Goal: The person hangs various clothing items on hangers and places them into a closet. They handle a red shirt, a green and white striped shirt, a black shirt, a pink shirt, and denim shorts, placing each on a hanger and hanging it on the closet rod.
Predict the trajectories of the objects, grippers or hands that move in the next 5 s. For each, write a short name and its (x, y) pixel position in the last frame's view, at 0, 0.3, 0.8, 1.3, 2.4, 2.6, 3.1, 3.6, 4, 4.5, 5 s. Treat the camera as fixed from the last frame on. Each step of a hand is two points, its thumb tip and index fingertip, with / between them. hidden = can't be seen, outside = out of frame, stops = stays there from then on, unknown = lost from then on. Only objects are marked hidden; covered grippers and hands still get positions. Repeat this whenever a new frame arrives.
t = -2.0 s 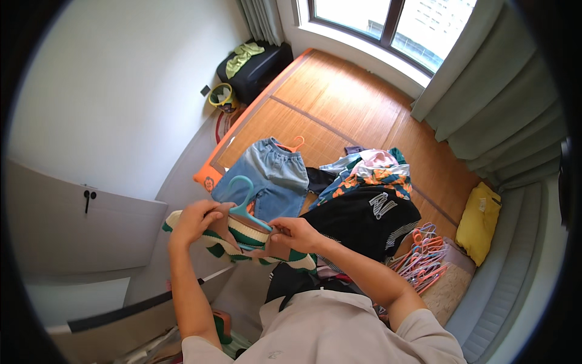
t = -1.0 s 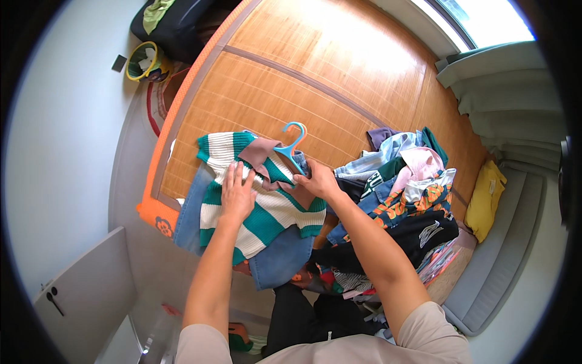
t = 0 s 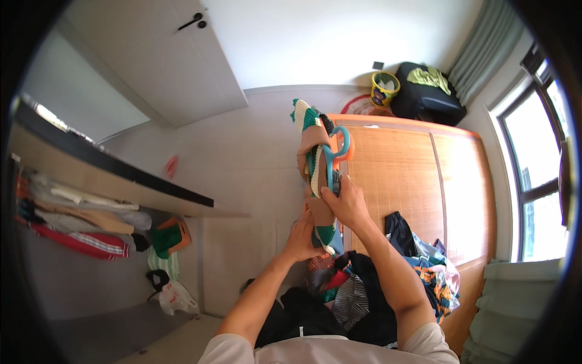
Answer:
green and white striped sweater on blue hanger: (314, 168) (250, 206) (203, 344) (118, 350) (42, 247) (43, 245) (48, 255) (38, 252) hidden hidden hidden
blue jeans on orange hanger: (335, 214) (284, 248) (222, 321) (167, 329) (98, 276) (99, 272) (100, 276) (74, 270) hidden hidden hidden
left hand: (326, 248)/(317, 211) (294, 232)/(267, 209) (260, 305)/(246, 304) (169, 301)/(146, 310) (73, 252)/(59, 250) (74, 248)/(60, 245) (87, 247)/(76, 242) (142, 237)/(125, 221) (292, 240)/(303, 216) (372, 339)/(390, 341) outside
right hand: (324, 189)/(337, 186) (271, 186)/(287, 179) (230, 319)/(229, 298) (114, 319)/(111, 298) (27, 224)/(27, 212) (26, 222)/(27, 209) (36, 226)/(33, 218) (112, 230)/(109, 224) (341, 269)/(344, 261) outside/(354, 363) outside

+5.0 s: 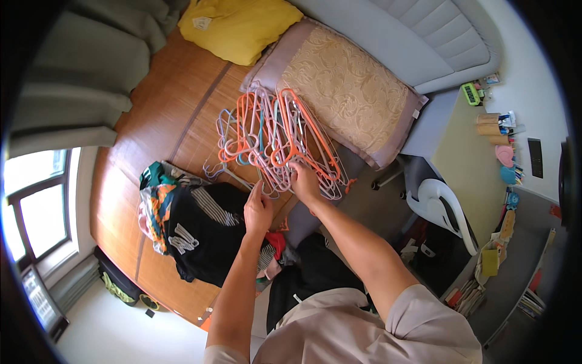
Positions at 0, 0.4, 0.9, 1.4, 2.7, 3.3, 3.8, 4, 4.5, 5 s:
black sweatshirt with striped trim: (207, 232) (207, 232) (207, 232) (214, 242) (190, 305) (189, 312) (185, 328) (178, 331) (168, 324) (161, 350)
orange plastic hanger: (305, 138) (297, 132) (245, 146) (208, 189) (171, 275) (91, 348) (119, 343) (127, 321) (153, 302) (115, 323)
left hand: (264, 196)/(259, 179) (279, 176)/(272, 155) (219, 206)/(206, 191) (192, 232)/(189, 228) (158, 312)/(151, 308) (154, 326)/(150, 322) (149, 341)/(143, 336) (142, 347)/(133, 341) (137, 338)/(125, 330) (147, 357)/(124, 349)
right hand: (292, 173)/(290, 162) (299, 156)/(298, 148) (256, 179)/(255, 172) (214, 215)/(217, 208) (180, 296)/(183, 290) outside (109, 339)/(130, 346) (126, 321)/(135, 320) (155, 314)/(153, 307) (129, 350)/(125, 329)

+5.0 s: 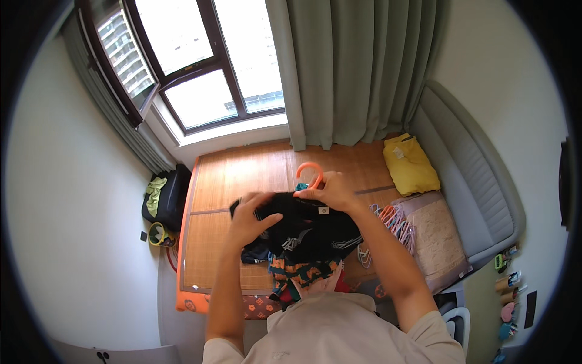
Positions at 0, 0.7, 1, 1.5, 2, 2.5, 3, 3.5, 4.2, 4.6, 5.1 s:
black sweatshirt with striped trim: (300, 227) (280, 230) (276, 237) (224, 265) (200, 276) (225, 272) (233, 275) stops
orange plastic hanger: (307, 184) (260, 199) (262, 206) (208, 242) (202, 249) (229, 242) stops
teal hoodie with orange lettering: (305, 273) (305, 273) (305, 273) (305, 273) (305, 273) (305, 273) (305, 273) (305, 273) (305, 273) (305, 273) (309, 217)
thin pink hanger: hidden hidden hidden hidden hidden hidden hidden (405, 246) (401, 226) (339, 225) (333, 204)
left hand: (279, 216)/(271, 193) (240, 224)/(238, 217) (241, 229)/(239, 223) (180, 274)/(176, 270) (177, 262)/(175, 261) (241, 283)/(238, 271) (290, 245)/(292, 235) (380, 259)/(385, 251) (376, 250)/(381, 242) (330, 224)/(330, 224) (292, 228)/(280, 221)
right hand: (300, 196)/(313, 193) (311, 203)/(308, 195) (288, 210)/(284, 200) (239, 241)/(237, 233) (220, 258)/(221, 257) (249, 254)/(247, 245) (312, 242)/(311, 237) (394, 261)/(395, 258) (400, 247)/(402, 243) (358, 232)/(356, 230) (326, 212)/(325, 218)

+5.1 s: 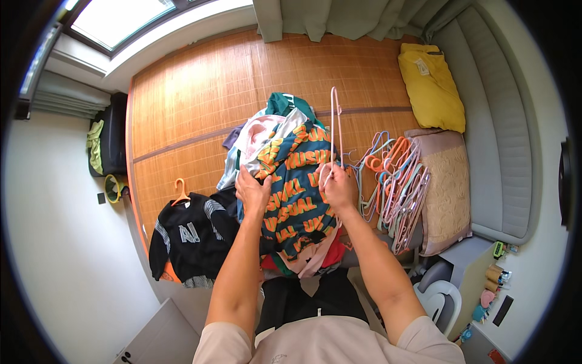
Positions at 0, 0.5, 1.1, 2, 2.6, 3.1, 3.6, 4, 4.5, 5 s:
teal hoodie with orange lettering: (296, 191) (292, 203) (328, 242) (236, 235) (264, 216) (278, 239) (290, 247) (283, 272) (292, 236) (287, 256)
thin pink hanger: (334, 150) (314, 162) (408, 149) (415, 101) (363, 139) (429, 131) (408, 307) (328, 224) (371, 349) (313, 227)
left hand: (265, 177)/(246, 167) (296, 224)/(295, 218) (287, 182)/(288, 163) (178, 259)/(162, 224) (177, 216)/(168, 201) (226, 230)/(235, 210) (224, 253)/(247, 238) (140, 298)/(170, 265) (144, 230)/(161, 209) (126, 274)/(146, 237)
right hand: (322, 164)/(320, 174) (297, 184)/(311, 184) (416, 232)/(437, 228) (352, 164)/(380, 167) (357, 168)/(369, 159) (468, 183)/(438, 193) (495, 269)/(440, 300) (428, 248)/(391, 254) (516, 301)/(465, 301) (372, 244)/(367, 242)

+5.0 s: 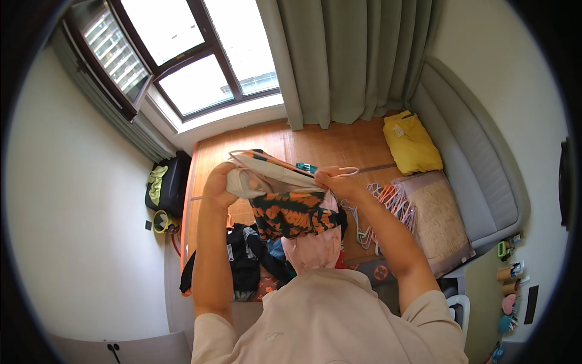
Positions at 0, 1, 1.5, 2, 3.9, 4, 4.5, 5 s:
black sweatshirt with striped trim: (241, 262) (241, 262) (241, 262) (241, 262) (241, 262) (241, 262) (177, 253) (172, 301)
orange plastic hanger: (229, 221) (229, 221) (229, 221) (229, 221) (229, 221) (229, 221) (215, 233) (196, 284)
teal hoodie with orange lettering: (289, 200) (299, 200) (294, 201) (288, 195) (233, 260) (233, 260) (222, 263) (221, 289)
thin pink hanger: (296, 169) (301, 158) (282, 160) (276, 156) (229, 224) (231, 224) (218, 240) (201, 285)
left hand: (235, 159)/(246, 153) (259, 190)/(248, 174) (243, 177)/(245, 178) (239, 181)/(242, 174) (213, 238)/(212, 236) (215, 239)/(213, 233) (202, 251)/(201, 245) (192, 309)/(185, 303)
right hand: (316, 173)/(323, 187) (309, 156)/(313, 156) (338, 162)/(341, 161) (317, 163)/(312, 155) (247, 234)/(249, 233) (249, 234)/(251, 233) (228, 238)/(221, 231) (212, 280)/(207, 273)

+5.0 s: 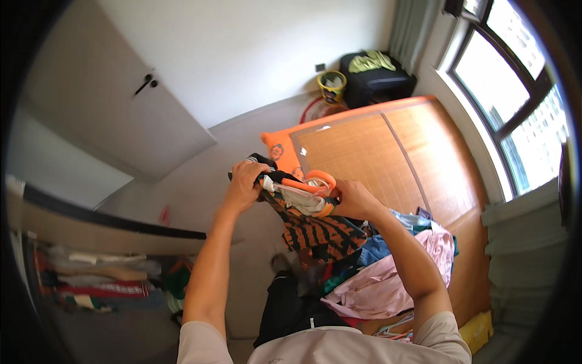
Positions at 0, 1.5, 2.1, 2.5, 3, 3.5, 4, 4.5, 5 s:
black sweatshirt with striped trim: (273, 173) (173, 344) (176, 356) (173, 353) (169, 349) (128, 347) (102, 324) (110, 316) (112, 307)
orange plastic hanger: (309, 185) (108, 321) (103, 336) (108, 339) (99, 341) (62, 322) (41, 293) (45, 289) (44, 281)
teal hoodie with orange lettering: (314, 223) (151, 330) (161, 352) (156, 349) (149, 351) (106, 345) (80, 321) (84, 317) (82, 312)
thin pink hanger: (307, 190) hidden hidden (106, 339) (98, 340) (61, 323) hidden (45, 292) (45, 286)
left hand: (261, 181)/(267, 171) (189, 324)/(179, 329) (172, 345)/(166, 349) (170, 346)/(168, 349) (158, 339)/(154, 343) (111, 330)/(106, 334) (80, 308)/(78, 311) (91, 305)/(83, 307) (102, 313)/(92, 312)
right hand: (324, 210)/(330, 193) (131, 325)/(128, 317) (125, 341)/(122, 332) (134, 347)/(127, 335) (128, 345)/(120, 335) (83, 327)/(78, 320) (57, 301)/(54, 293) (57, 294)/(52, 290) (57, 286)/(51, 281)

